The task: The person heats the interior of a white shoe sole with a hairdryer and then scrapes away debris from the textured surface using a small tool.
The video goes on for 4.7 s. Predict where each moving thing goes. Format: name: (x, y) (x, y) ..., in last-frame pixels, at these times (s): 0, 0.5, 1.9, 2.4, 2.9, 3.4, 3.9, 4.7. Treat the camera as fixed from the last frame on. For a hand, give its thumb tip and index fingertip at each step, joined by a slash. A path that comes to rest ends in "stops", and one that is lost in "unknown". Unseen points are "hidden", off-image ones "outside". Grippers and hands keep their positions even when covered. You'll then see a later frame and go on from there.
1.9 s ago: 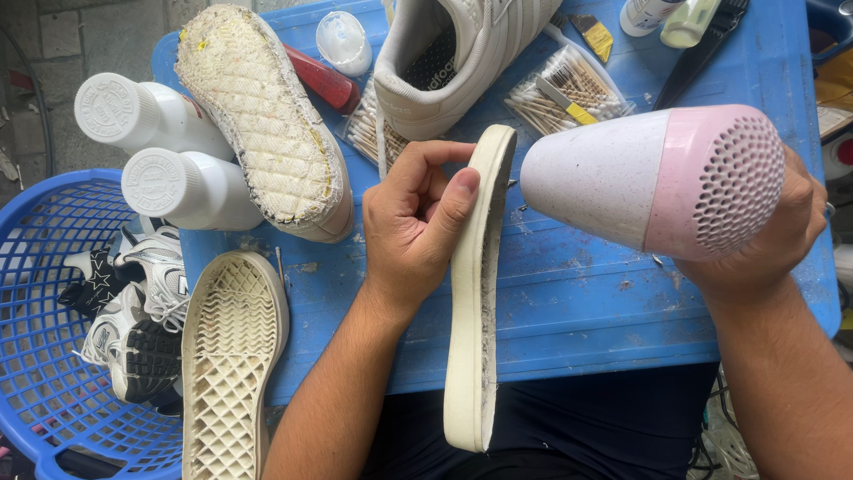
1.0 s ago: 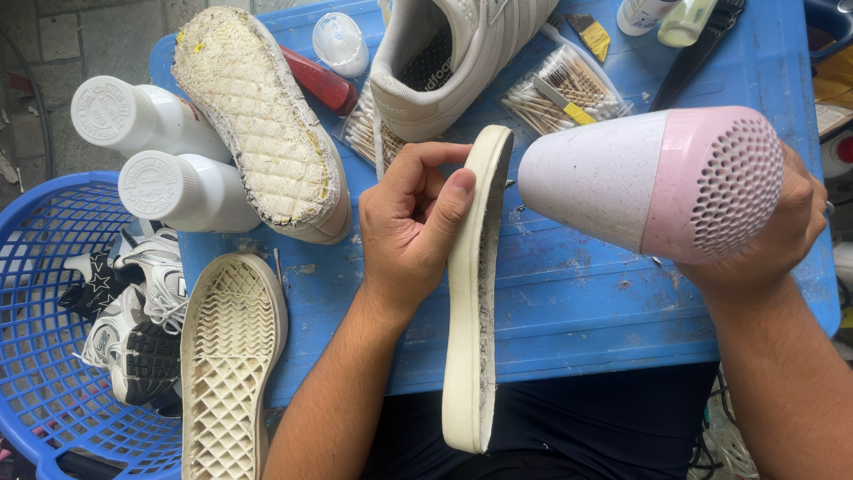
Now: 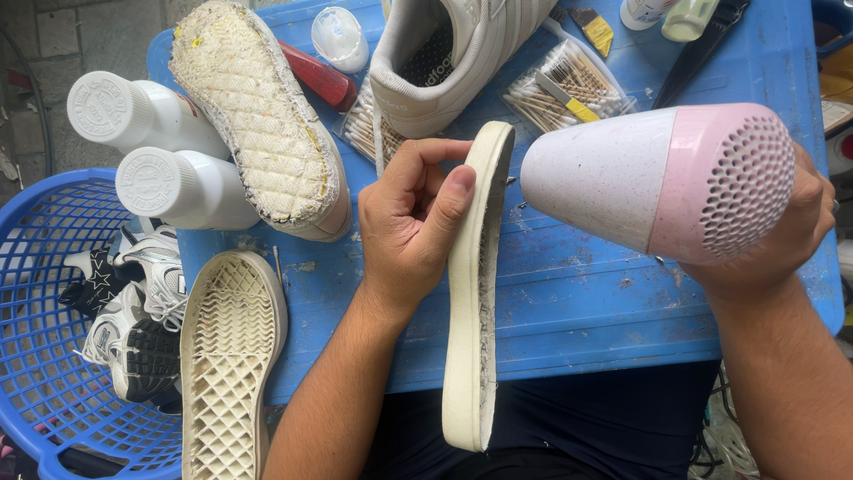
white rubber shoe sole: (473, 285) (473, 286) (473, 287) (464, 287) (431, 287) (352, 292) (446, 299) (465, 295)
pink and white hairdryer: (658, 181) (657, 180) (608, 192) (692, 141) (804, 102) (798, 111) (725, 115) (725, 115)
small blade with yellow grip: (568, 99) (568, 99) (568, 99) (568, 99) (568, 99) (568, 99) (560, 100) (521, 179)
left hand: (467, 173)/(467, 150) (467, 173)/(467, 151) (468, 173)/(471, 147) (463, 189)/(478, 107) (409, 192)/(443, 103) (302, 226)/(382, 97) (434, 198)/(465, 121) (495, 199)/(509, 161)
right hand: (633, 193)/(746, 161) (633, 193)/(741, 161) (628, 185)/(688, 163) (730, 177)/(774, 119) (804, 200)/outside (780, 199)/(832, 155) (542, 124)/(538, 87) (516, 175)/(519, 160)

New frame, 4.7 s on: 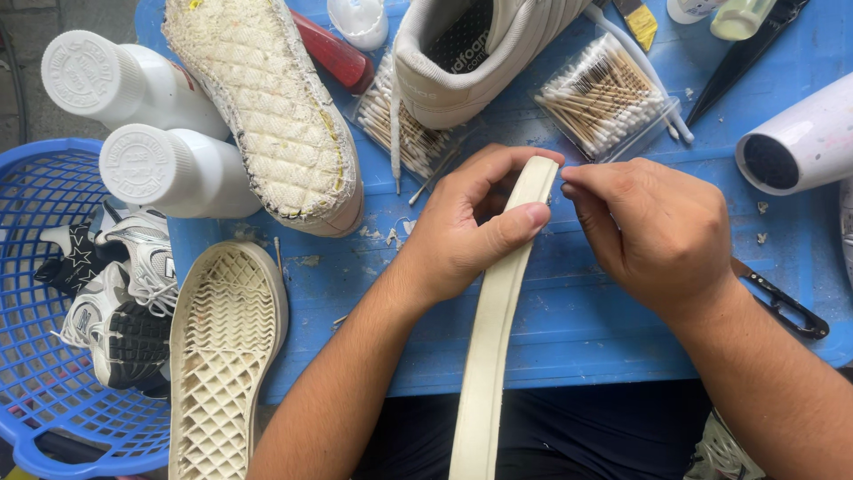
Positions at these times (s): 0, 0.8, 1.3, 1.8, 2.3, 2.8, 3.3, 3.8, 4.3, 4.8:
small blade with yellow grip: (561, 183) (556, 193) (554, 187) (551, 190) (554, 186) (550, 188) (547, 200) (551, 187) (542, 194) (542, 199)
left hand: (541, 214)/(555, 165) (539, 222)/(563, 170) (529, 219)/(557, 164) (523, 218)/(553, 165) (530, 215)/(556, 162) (529, 215)/(552, 159) (518, 217)/(548, 161) (522, 216)/(549, 157) (512, 213)/(542, 157) (510, 211)/(543, 153)
right hand: (564, 185)/(574, 171) (569, 202)/(569, 186) (565, 202)/(563, 182) (560, 205)/(558, 189) (562, 201)/(561, 183) (561, 202)/(563, 188) (559, 210)/(556, 193) (558, 200)/(560, 186) (554, 207)/(555, 193) (553, 209)/(554, 195)

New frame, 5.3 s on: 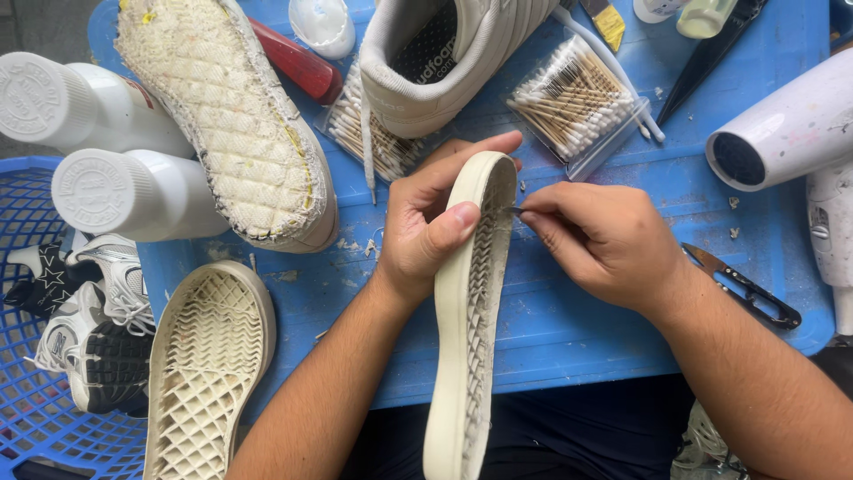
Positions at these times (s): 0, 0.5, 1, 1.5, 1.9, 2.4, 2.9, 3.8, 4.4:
left hand: (468, 216)/(507, 143) (473, 216)/(511, 150) (476, 215)/(514, 153) (476, 213)/(514, 154) (476, 214)/(516, 153) (468, 212)/(509, 150) (467, 211)/(507, 147) (471, 210)/(505, 146) (462, 193)/(497, 111)

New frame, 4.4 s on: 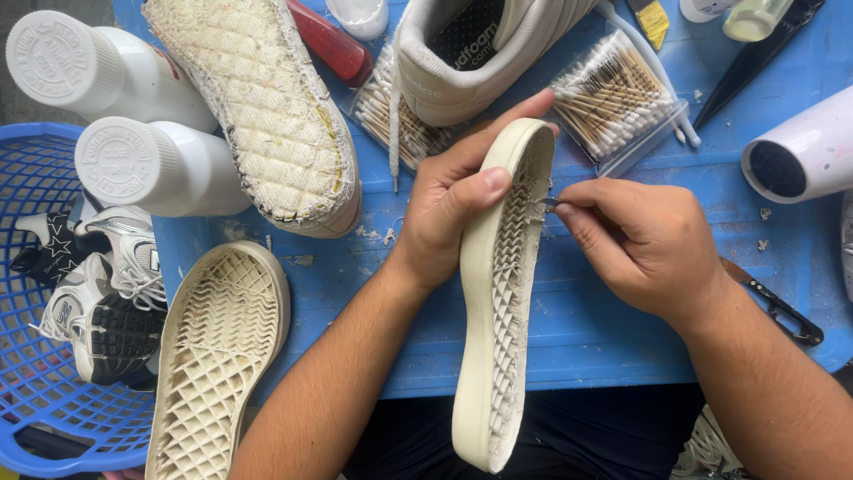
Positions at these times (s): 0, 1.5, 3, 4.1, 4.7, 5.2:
white rubber shoe sole: (498, 293) (499, 290) (503, 283) stops
small blade with yellow grip: (550, 203) (552, 204) (541, 222) (549, 207) (547, 210) (541, 232)
left hand: (502, 182)/(536, 101) (519, 207)/(542, 110) (509, 195)/(535, 113) (507, 190)/(533, 104) (497, 190)/(523, 106) (499, 191)/(529, 114)
right hand: (564, 214)/(560, 201) (562, 214)/(557, 200) (555, 237)/(550, 226) (558, 220)/(556, 210) (556, 225)/(554, 215) (555, 241)/(552, 235)

